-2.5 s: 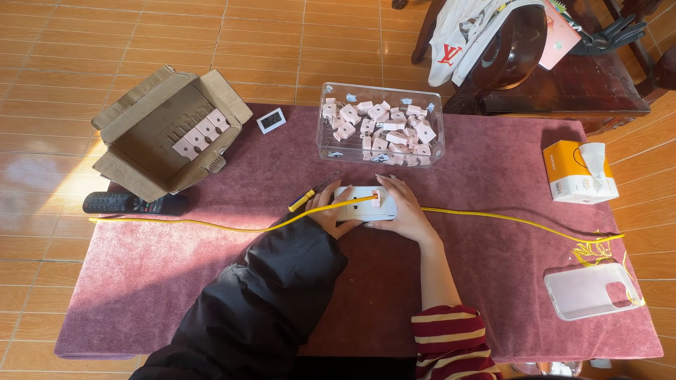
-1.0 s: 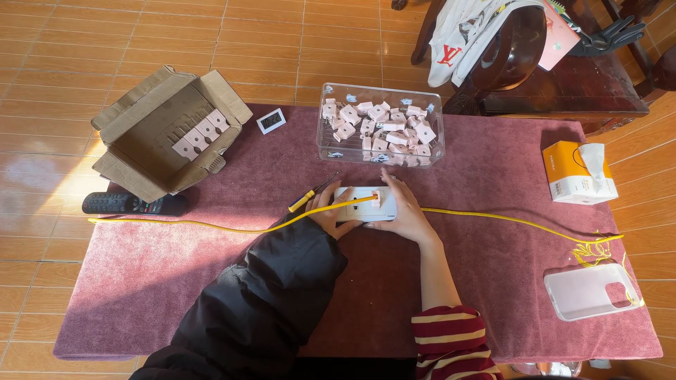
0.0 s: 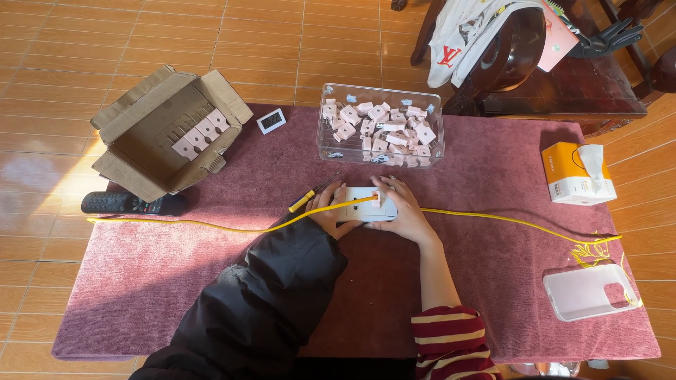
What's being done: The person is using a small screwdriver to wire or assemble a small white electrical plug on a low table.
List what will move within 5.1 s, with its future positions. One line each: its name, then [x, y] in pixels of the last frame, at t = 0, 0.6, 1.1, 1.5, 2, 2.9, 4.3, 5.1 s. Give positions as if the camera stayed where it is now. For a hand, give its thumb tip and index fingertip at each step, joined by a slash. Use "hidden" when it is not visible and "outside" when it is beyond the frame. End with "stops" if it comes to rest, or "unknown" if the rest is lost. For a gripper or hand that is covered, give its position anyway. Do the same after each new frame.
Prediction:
white power socket block: [365, 204] [365, 204] [365, 204] [364, 204] [383, 205] [475, 204] stops
white plug with yellow cable: [377, 198] [377, 198] [377, 198] [375, 201] [331, 189] [366, 203] [389, 194] [384, 198]
small yellow and black screwdriver: [304, 198] [304, 198] [304, 198] [304, 198] [304, 198] [304, 198] [315, 198] [336, 207]
left hand: [362, 220]/[346, 185] [362, 219]/[344, 178] [361, 219]/[349, 185] [375, 234]/[372, 219] [358, 209]/[339, 177] [381, 239]/[379, 204] [296, 194]/[301, 172] [344, 209]/[348, 203]
right hand: [369, 229]/[373, 179] [368, 228]/[372, 182] [368, 228]/[374, 176] [367, 229]/[372, 187] [382, 232]/[395, 191] [394, 195]/[377, 199] [401, 194]/[392, 196] [397, 199]/[388, 200]

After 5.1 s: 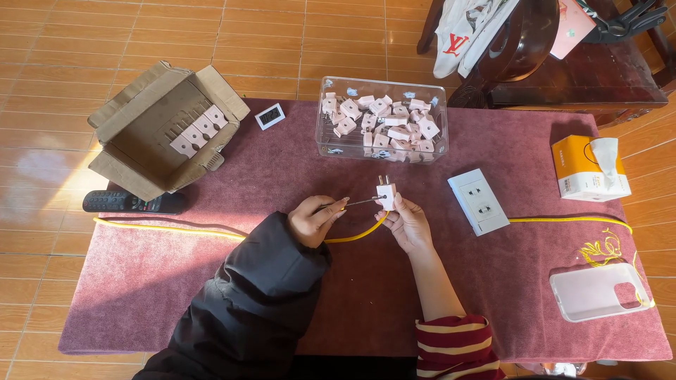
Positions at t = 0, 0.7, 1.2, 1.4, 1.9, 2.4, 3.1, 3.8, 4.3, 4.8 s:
left hand: [342, 207]/[346, 201] [344, 205]/[339, 192] [342, 203]/[346, 197] [329, 196]/[336, 206] [348, 204]/[342, 194] [345, 203]/[346, 196] [349, 205]/[347, 193] [351, 208]/[343, 190] [340, 205]/[339, 204] [341, 203]/[341, 203]

